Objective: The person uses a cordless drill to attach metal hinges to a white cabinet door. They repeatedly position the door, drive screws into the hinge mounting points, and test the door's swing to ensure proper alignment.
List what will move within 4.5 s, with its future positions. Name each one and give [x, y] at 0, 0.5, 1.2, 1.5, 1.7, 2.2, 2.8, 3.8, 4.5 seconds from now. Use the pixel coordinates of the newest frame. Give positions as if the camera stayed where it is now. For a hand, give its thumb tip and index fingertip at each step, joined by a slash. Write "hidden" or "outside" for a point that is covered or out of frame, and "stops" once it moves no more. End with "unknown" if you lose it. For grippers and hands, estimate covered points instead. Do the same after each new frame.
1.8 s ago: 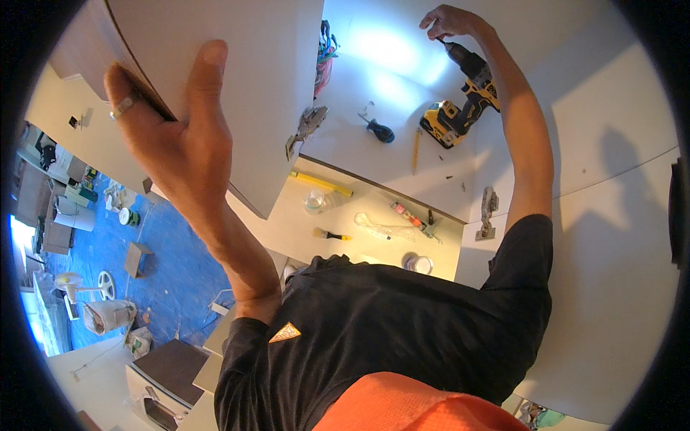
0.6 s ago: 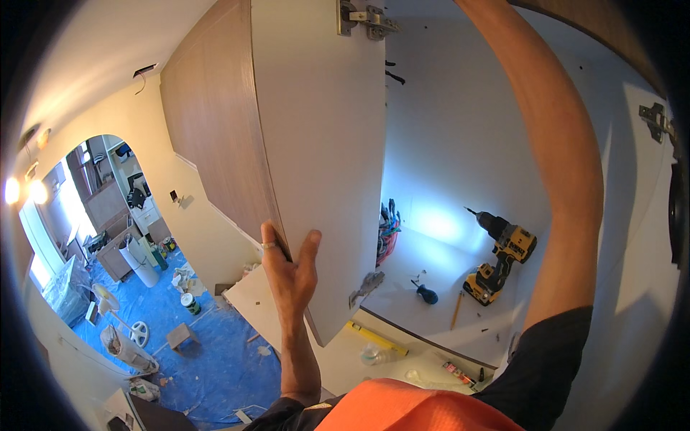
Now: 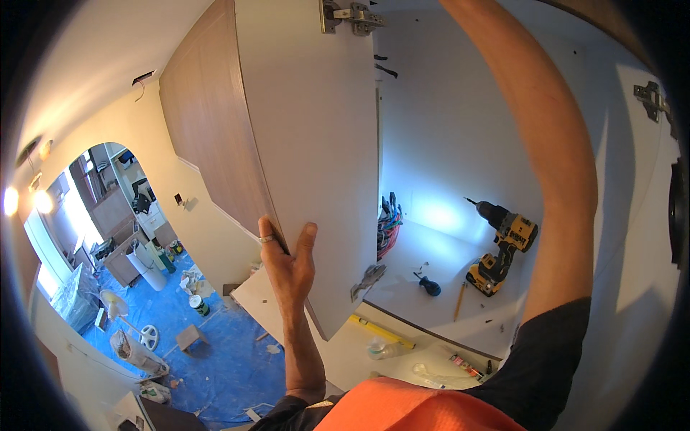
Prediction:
white cabinet door: [310, 151] [306, 152] [284, 144] [282, 143] [283, 145] [290, 145] [289, 145] [285, 144] [290, 159]
left hand: [310, 222]/[290, 217] [307, 223]/[288, 219] [301, 226]/[266, 208] [300, 224]/[267, 206] [298, 221]/[272, 207] [300, 222]/[277, 211] [301, 223]/[278, 214] [300, 225]/[277, 214] [300, 220]/[263, 204]
right hand: outside outside outside [381, 14]/outside [374, 46]/[370, 21] [385, 39]/[379, 14] outside outside [572, 173]/[584, 155]

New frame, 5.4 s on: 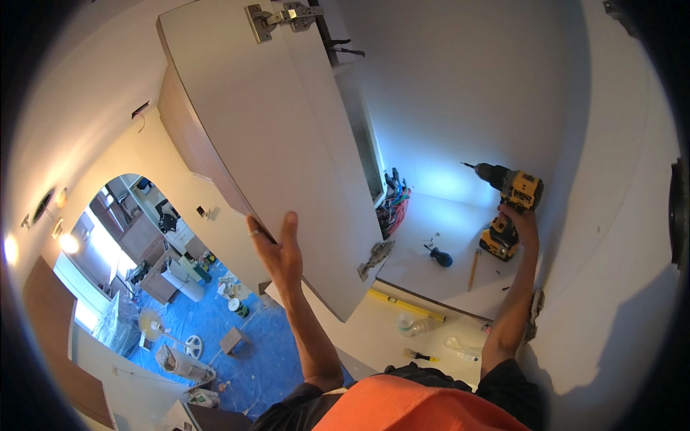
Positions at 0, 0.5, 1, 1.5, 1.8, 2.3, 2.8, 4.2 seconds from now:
white cabinet door: [264, 145] [266, 149] [268, 149] [278, 155] stops
yellow and black cordless drill: [511, 207] [511, 186] [478, 81] [447, 69] [444, 69] [438, 65] [436, 65] [431, 60]
left hand: [288, 212]/[269, 207] [290, 216]/[269, 209] [291, 216]/[274, 210] [300, 222]/[282, 214] stops
right hand: [502, 207]/[505, 203] [506, 181]/[507, 167] [467, 81]/[461, 68] [425, 65]/[424, 56] [417, 64]/[419, 56] [410, 64]/[413, 54] [410, 64]/[406, 54] [402, 61]/[413, 59]

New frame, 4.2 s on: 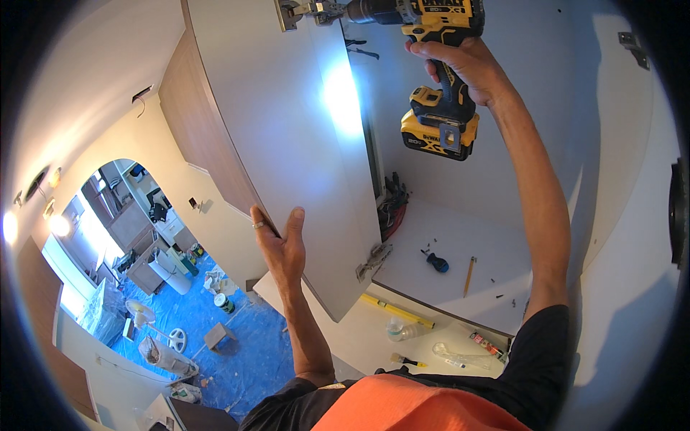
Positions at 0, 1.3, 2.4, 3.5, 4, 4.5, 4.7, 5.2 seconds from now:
white cabinet door: [282, 140] [300, 166] [288, 135] [312, 218] [310, 235] [314, 234] [313, 233] [315, 238]
yellow and black cordless drill: [439, 60] [509, 199] [462, 222] stops
left hand: [296, 208]/[278, 200] [295, 200]/[252, 186] [294, 206]/[277, 203] [293, 203]/[257, 190] [293, 202]/[253, 186] [294, 202]/[259, 189] [298, 202]/[263, 189] unknown
right hand: [412, 57]/[422, 57] [499, 190]/[503, 181] outside unknown

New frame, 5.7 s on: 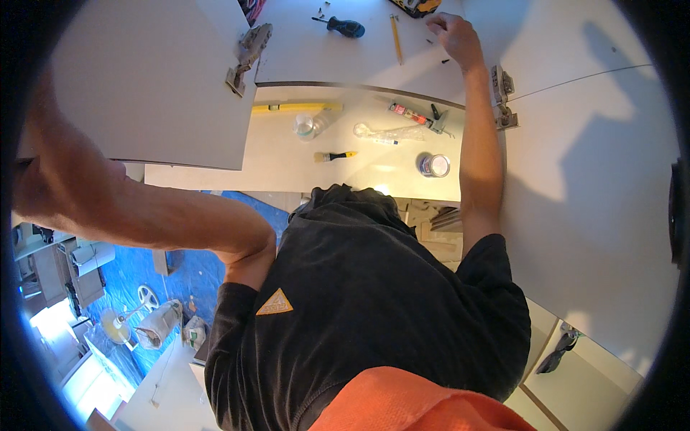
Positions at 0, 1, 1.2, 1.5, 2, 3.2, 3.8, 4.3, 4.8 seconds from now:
white cabinet door: [140, 81] [116, 64] [119, 64] [138, 64] [111, 87] [134, 75] [130, 72] [127, 72] [133, 70]

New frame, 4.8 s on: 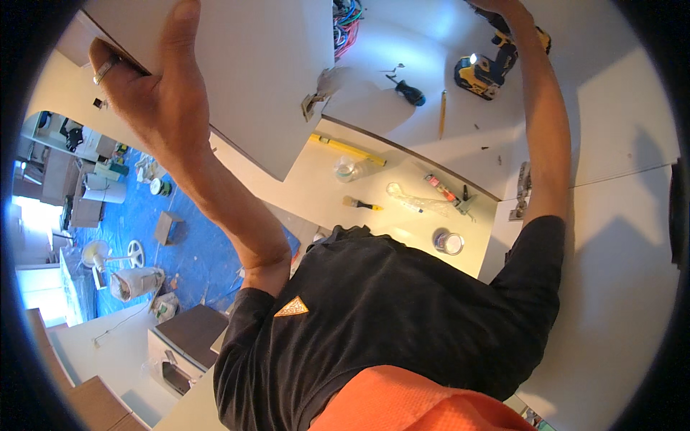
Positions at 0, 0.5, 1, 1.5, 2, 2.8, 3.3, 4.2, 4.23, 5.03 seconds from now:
white cabinet door: [248, 59] [228, 63] [222, 37] [215, 7] [213, 26] [221, 49] [223, 46] [229, 28] [227, 27] [228, 21]
yellow and black cordless drill: [497, 58] [497, 58] [497, 58] [490, 63] [490, 66] [473, 155] [430, 145] [417, 143] stops
left hand: [191, 2]/[130, 22] [193, 8]/[117, 25] [198, 3]/[116, 19] [194, 5]/[115, 23] [197, 2]/[117, 22] [178, 18]/[94, 27] [186, 18]/[95, 27] outside/[101, 17] outside/[101, 16] outside/[95, 18]
right hand: outside [334, 78]/[339, 73] [360, 74]/[370, 63] [497, 48]/[497, 41] [491, 41]/[490, 36] [454, 151]/[449, 133] [403, 149]/[399, 135] [390, 148]/[385, 136] stops

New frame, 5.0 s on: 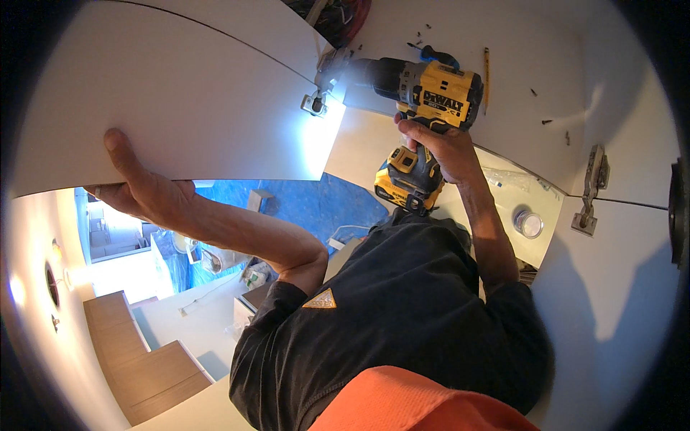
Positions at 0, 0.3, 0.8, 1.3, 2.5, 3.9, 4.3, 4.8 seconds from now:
white cabinet door: [172, 97] [171, 96] [172, 95] [173, 97] [175, 95] [167, 111] [175, 97] [165, 102]
yellow and black cordless drill: [425, 122] [423, 122] [422, 121] [421, 121] [416, 124] [551, 14] [551, 16] outside
left hand: [122, 126]/[88, 148] [120, 127]/[88, 149] [121, 124]/[88, 145] [123, 124]/[86, 145] [126, 115]/[93, 140] [125, 114]/[93, 136] [129, 113]/[99, 140] [133, 111]/[96, 140]
right hand: [403, 131]/[401, 117] [402, 130]/[401, 117] [401, 130]/[402, 118] [402, 130]/[401, 117] [395, 129]/[398, 119] outside [551, 10]/[566, 7] [310, 32]/[311, 39]

